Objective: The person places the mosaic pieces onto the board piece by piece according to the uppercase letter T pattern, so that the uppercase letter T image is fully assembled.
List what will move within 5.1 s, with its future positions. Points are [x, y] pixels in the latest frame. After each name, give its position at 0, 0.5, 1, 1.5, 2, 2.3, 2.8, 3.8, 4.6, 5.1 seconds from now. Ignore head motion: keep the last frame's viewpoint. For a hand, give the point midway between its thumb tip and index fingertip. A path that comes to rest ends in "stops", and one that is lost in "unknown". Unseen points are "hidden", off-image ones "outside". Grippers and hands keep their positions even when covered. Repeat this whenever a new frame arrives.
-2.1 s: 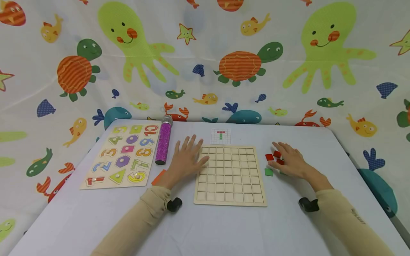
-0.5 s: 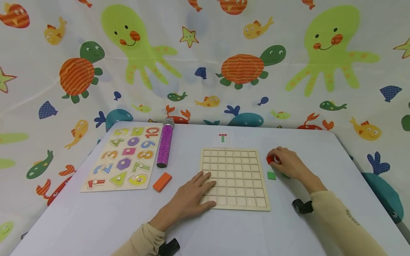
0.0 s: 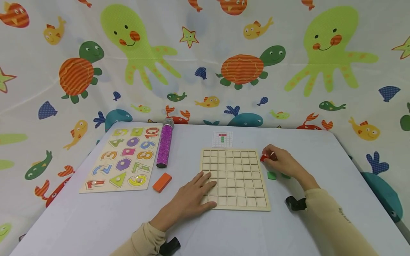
red square tile: [263, 158] [253, 155] [244, 155] [235, 156] [229, 158] [226, 160] [221, 159] stops
right hand: [260, 158] [251, 155] [242, 154] [234, 156] [228, 158] [225, 157] [220, 158] [238, 156] [276, 156] [275, 155]

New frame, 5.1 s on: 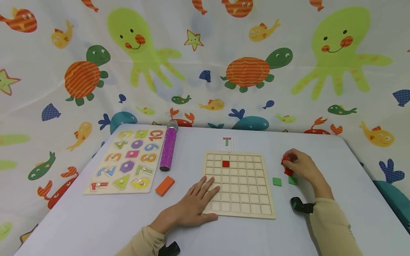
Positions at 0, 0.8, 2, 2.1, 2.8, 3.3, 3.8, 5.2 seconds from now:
red square tile: [285, 161] [273, 155] [248, 157] [246, 158] [239, 160] [235, 164] stops
right hand: [281, 160] [271, 153] [247, 157] [246, 157] [238, 160] [234, 162] [232, 162] [262, 164]

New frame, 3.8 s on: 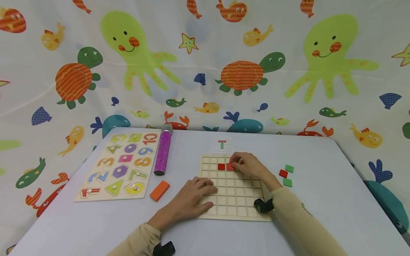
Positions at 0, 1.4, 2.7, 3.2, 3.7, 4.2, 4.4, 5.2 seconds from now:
red square tile: [283, 174] hidden [283, 172] [283, 170] [281, 166] [272, 163] [269, 163] [255, 164]
right hand: [228, 165] [258, 167] [280, 176] [280, 174] [276, 169] [268, 166] [265, 166] [251, 166]

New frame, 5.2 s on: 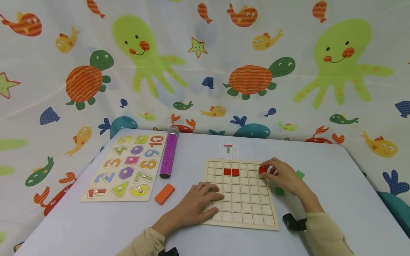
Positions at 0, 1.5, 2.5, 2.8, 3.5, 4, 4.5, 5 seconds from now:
red square tile: [263, 170] [244, 173] stops
right hand: [258, 172] [241, 174] [250, 170] [262, 170] [288, 170] [298, 176] [297, 174] [295, 170]

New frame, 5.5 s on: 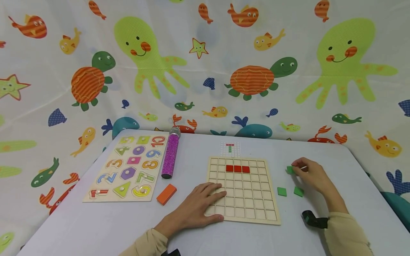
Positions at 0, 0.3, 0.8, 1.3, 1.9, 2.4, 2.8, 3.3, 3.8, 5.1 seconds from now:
green square tile: [291, 170] [285, 170] [279, 168] [271, 166] [263, 168] [256, 170] [251, 171] [242, 173] [238, 176] [238, 175]
right hand: [290, 168] [286, 167] [280, 165] [272, 164] [263, 166] [255, 169] [251, 170] [242, 171] [238, 174] [255, 175]

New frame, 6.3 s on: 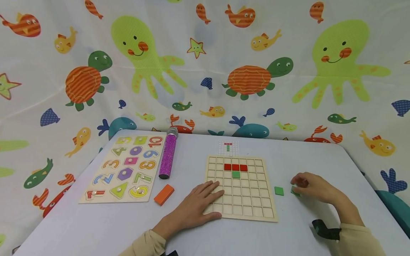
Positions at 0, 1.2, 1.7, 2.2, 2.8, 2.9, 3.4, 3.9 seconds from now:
green square tile: [295, 190] [291, 186] [283, 182] [275, 178] [265, 179] [263, 179] [256, 180] [246, 179]
right hand: [290, 189] [288, 186] [281, 180] [274, 177] [264, 178] [263, 178] [255, 178] [246, 178]

